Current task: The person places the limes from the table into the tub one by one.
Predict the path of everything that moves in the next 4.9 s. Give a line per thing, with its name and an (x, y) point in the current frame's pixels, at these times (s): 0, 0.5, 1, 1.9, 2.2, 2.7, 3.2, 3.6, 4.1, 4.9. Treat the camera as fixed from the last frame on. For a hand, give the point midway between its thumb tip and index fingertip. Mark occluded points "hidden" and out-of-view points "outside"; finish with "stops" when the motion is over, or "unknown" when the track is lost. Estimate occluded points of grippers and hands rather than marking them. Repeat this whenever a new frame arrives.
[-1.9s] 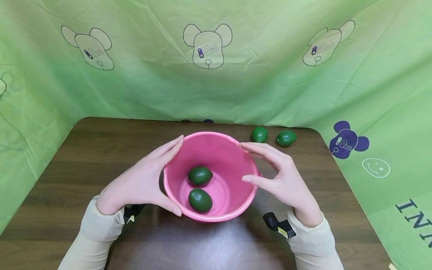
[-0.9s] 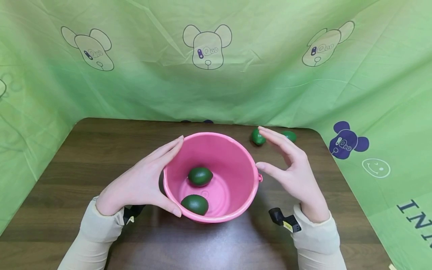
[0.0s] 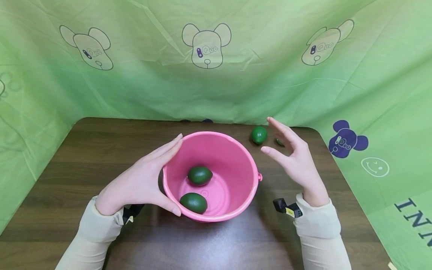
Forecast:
right hand: (279, 135) (282, 129) (283, 126) (281, 123) (280, 124) (280, 124) (276, 123) (272, 124) (267, 126) (265, 128)

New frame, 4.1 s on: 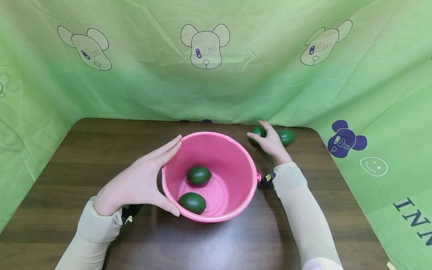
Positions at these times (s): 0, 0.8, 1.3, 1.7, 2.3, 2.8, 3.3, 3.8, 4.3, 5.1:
green lime: (257, 133) (257, 133) (258, 133) (259, 132) (259, 132) (259, 131) (259, 129) (258, 125) (257, 123) (257, 120)
right hand: (266, 126) (265, 128) (266, 128) (266, 127) (266, 126) (268, 126) (267, 124) (267, 122) (266, 119) (266, 116)

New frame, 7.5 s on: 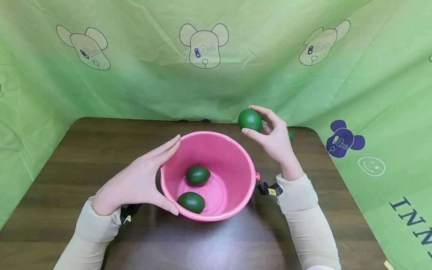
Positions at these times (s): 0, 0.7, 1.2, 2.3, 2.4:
right hand: (259, 118) (258, 120) (257, 122) (257, 127) (257, 127)

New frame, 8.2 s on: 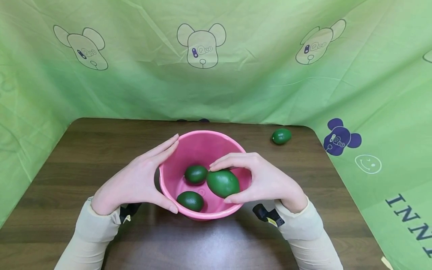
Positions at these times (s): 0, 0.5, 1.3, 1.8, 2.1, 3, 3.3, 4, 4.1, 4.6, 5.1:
green lime: (223, 183) (223, 185) (215, 188) stops
right hand: (229, 186) (228, 188) (228, 187) (230, 179) (235, 170) (243, 162) (243, 161) (254, 148) (256, 145) (271, 133) (283, 125)

